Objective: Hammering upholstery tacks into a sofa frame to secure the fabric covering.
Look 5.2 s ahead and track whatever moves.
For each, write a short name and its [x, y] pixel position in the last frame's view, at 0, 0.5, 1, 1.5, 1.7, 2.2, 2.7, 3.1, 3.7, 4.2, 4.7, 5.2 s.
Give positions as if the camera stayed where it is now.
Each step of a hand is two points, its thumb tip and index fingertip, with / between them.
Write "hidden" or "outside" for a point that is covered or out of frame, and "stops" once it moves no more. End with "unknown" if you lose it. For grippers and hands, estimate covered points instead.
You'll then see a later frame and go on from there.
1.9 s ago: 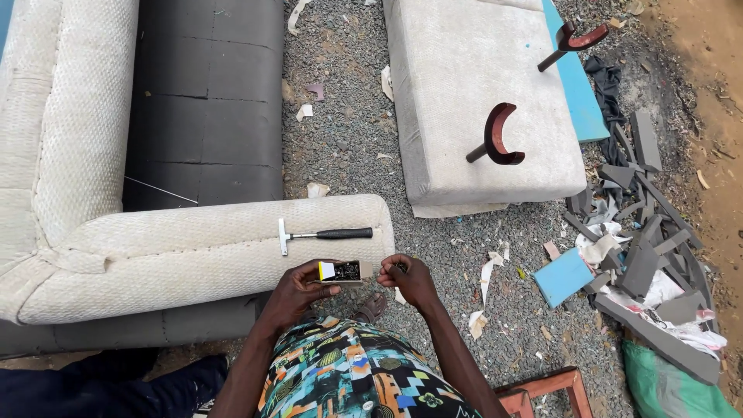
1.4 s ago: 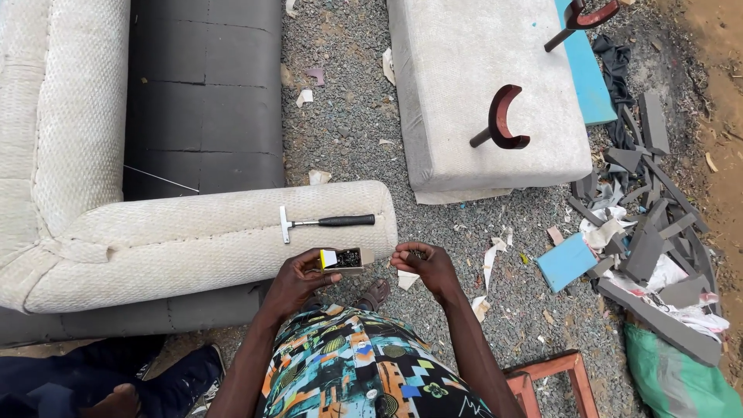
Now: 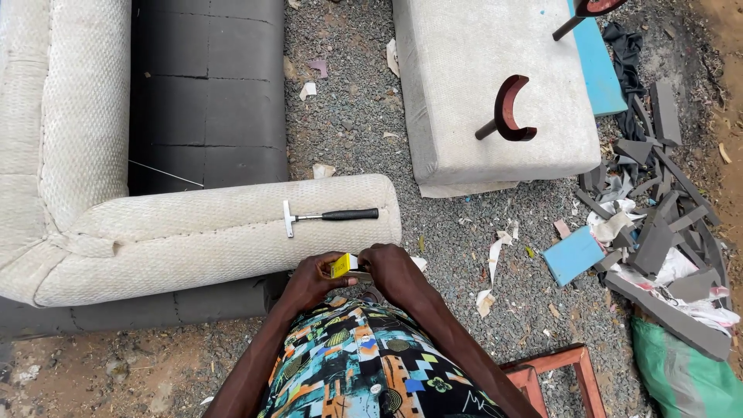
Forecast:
small yellow cardboard box of tacks: [346, 266] [346, 265] [344, 264] [344, 264] [345, 265] [346, 265] [346, 265] [346, 265] [345, 267] [346, 267] [341, 270] [319, 273]
left hand: [356, 279]/[350, 255] [355, 278]/[349, 255] [354, 277]/[348, 254] [355, 278]/[349, 256] [354, 278]/[348, 257] [354, 279]/[347, 256] [356, 279]/[350, 257] [352, 280]/[347, 257] [353, 280]/[347, 257] [353, 281]/[347, 257] [346, 285]/[339, 258] [319, 289]/[318, 260]
right hand: [366, 266]/[361, 265] [366, 267]/[361, 263] [363, 264]/[361, 263] [364, 262]/[358, 261] [364, 262]/[356, 261] [364, 266]/[359, 262] [365, 261]/[358, 261] [364, 265]/[362, 262] [365, 263]/[359, 262] [365, 264]/[360, 265] [359, 263]/[352, 262] [317, 267]/[315, 265]

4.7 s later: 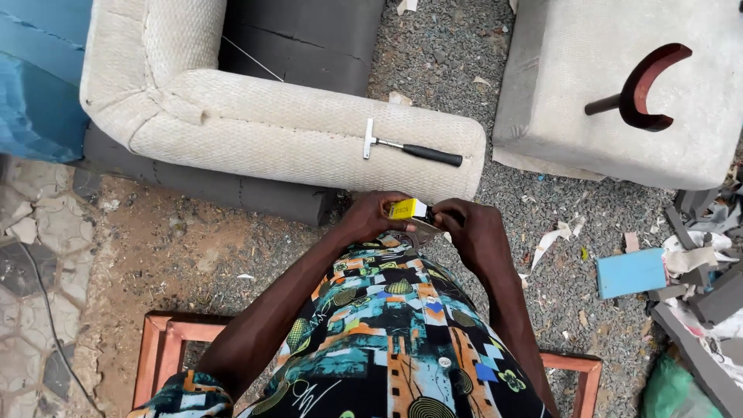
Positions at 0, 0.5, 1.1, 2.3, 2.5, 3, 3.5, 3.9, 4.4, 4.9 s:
small yellow cardboard box of tacks: [412, 215] [388, 210] [370, 219] [200, 247] [121, 225] [14, 196] outside outside outside outside
handful of small dark tacks: hidden hidden hidden hidden hidden hidden [37, 190] outside outside hidden
left hand: [413, 231]/[412, 202] [385, 227]/[389, 196] [363, 239]/[368, 204] [184, 268]/[193, 238] [104, 242]/[116, 214] [4, 215]/[11, 189] outside outside outside outside
right hand: [438, 216]/[431, 211] [399, 207]/[396, 203] [394, 216]/[392, 209] [273, 219]/[273, 238] [171, 204]/[161, 225] [71, 194]/[83, 214] [22, 178]/[26, 191] outside outside outside

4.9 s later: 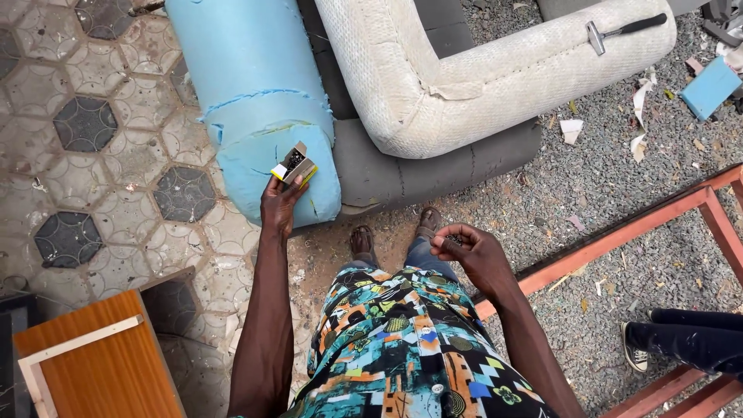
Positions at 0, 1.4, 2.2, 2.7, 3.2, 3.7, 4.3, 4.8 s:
right hand: [435, 242]/[435, 237] [435, 236]/[435, 232] [472, 218]/[466, 209] [508, 219]/[465, 175] unknown

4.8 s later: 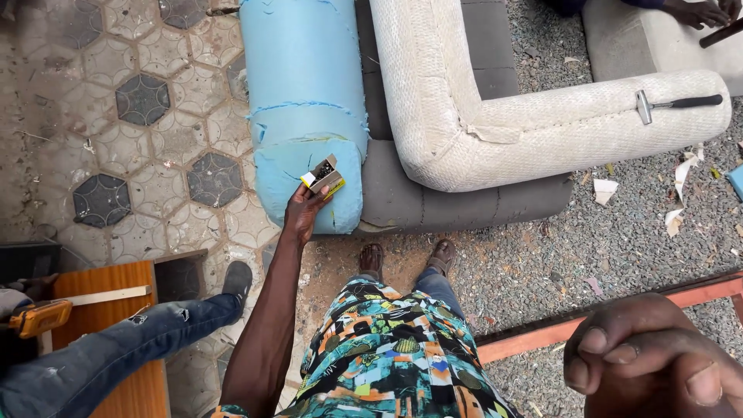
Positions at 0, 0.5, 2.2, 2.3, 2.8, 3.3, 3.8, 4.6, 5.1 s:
small yellow cardboard box of tacks: [323, 179] [385, 220] [367, 195] stops
left hand: [327, 190]/[319, 173] [382, 229]/[374, 213] [383, 198]/[359, 209] [385, 198]/[364, 208] [399, 222]/[384, 226] [383, 240]/[383, 240] [434, 169]/[429, 172] [522, 125]/[518, 107] [519, 123]/[514, 105]
right hand: [696, 374]/[613, 370] [687, 348]/[627, 345] unknown

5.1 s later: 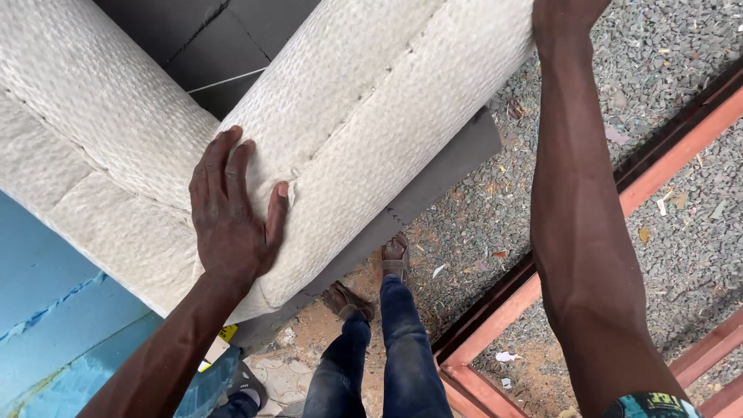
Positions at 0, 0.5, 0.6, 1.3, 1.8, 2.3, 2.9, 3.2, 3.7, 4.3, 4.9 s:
tack hammer with black grip: hidden outside outside [384, 345] [346, 301] [247, 142] [251, 141] [259, 147] [222, 162] [143, 209] [219, 169]
left hand: [281, 181]/[251, 144] [282, 179]/[249, 137] [284, 178]/[250, 135] [265, 185]/[249, 148] [241, 170]/[239, 173] [242, 172]/[242, 175] [238, 188]/[232, 175] [241, 207]/[239, 179] [248, 235]/[258, 198] [242, 221]/[257, 194] [226, 209]/[230, 205]

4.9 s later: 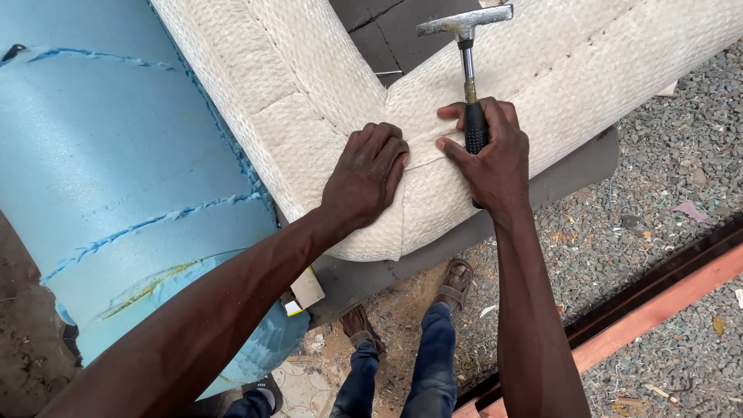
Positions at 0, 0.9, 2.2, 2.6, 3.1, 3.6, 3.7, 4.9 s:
tack hammer with black grip: [470, 95] [470, 104] [447, 118] [448, 126] [448, 127] [484, 138] [517, 178] [595, 348]
left hand: [407, 156]/[405, 157] [395, 160]/[396, 156] [402, 155]/[393, 165] [394, 175]/[391, 178] [408, 206]/[400, 166] [406, 204]/[405, 168] [407, 204]/[406, 169] [406, 204]/[400, 177]
right hand: [439, 139]/[465, 132] [427, 150]/[456, 142] [437, 155]/[451, 151] [454, 161]/[455, 157] [455, 160]/[453, 159] [474, 182]/[471, 155] [499, 212]/[480, 200] [560, 355]/[514, 332]

